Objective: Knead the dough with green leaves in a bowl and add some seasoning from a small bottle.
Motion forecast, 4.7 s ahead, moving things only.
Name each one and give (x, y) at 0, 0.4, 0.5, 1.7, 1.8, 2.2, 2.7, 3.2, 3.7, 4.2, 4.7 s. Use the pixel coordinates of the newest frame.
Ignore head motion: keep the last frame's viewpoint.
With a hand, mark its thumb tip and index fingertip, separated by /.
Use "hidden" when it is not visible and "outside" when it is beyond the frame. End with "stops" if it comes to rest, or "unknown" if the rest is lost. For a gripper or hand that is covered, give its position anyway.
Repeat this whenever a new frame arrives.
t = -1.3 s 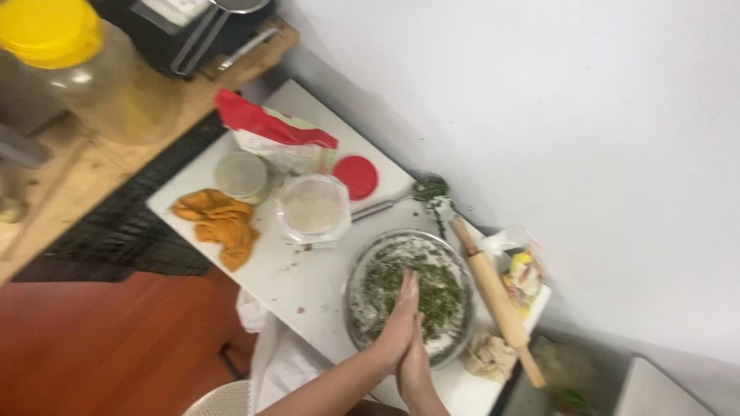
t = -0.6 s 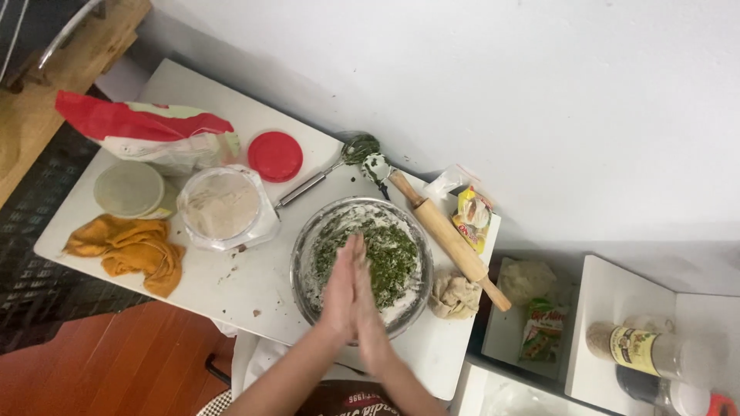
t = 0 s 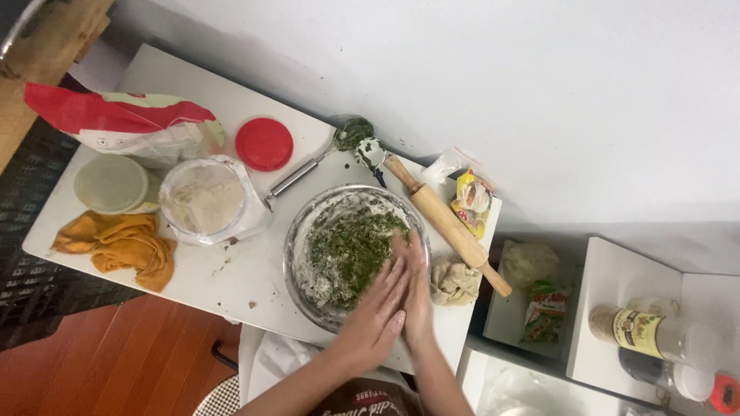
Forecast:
steel mixing bowl of flour and green leaves: (356, 259) (351, 264) (346, 271) (335, 291) stops
left hand: (405, 307)/(407, 266) (291, 276)/(281, 291) (284, 277)/(272, 289) (377, 291)/(359, 251) (361, 260)/(345, 223) (375, 278)/(388, 254) (361, 260)/(383, 265) (351, 280)/(352, 265) (334, 264)/(349, 253) (345, 313)/(357, 294) (343, 279)/(352, 267)
right hand: (426, 263)/(417, 228) (419, 290)/(416, 298) (413, 303)/(409, 310) (395, 278)/(357, 260) (399, 292)/(354, 271) (445, 277)/(395, 255) (435, 281)/(387, 254) (415, 293)/(374, 275) (353, 284)/(362, 254) (398, 252)/(409, 224) (366, 261)/(373, 235)

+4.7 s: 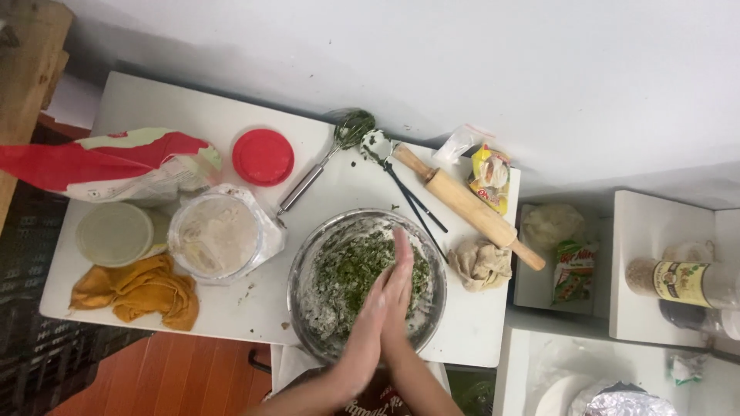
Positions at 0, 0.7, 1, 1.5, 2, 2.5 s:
left hand: (381, 288)/(385, 269) (364, 235)/(371, 204) (393, 268)/(394, 223) (414, 293)/(413, 246) (411, 293)/(414, 249) (413, 315)/(422, 274)
right hand: (401, 265)/(401, 233) (381, 266)/(369, 248) (411, 220)/(387, 192) (419, 231)/(384, 205) (415, 239)/(372, 217) (429, 281)/(392, 267)

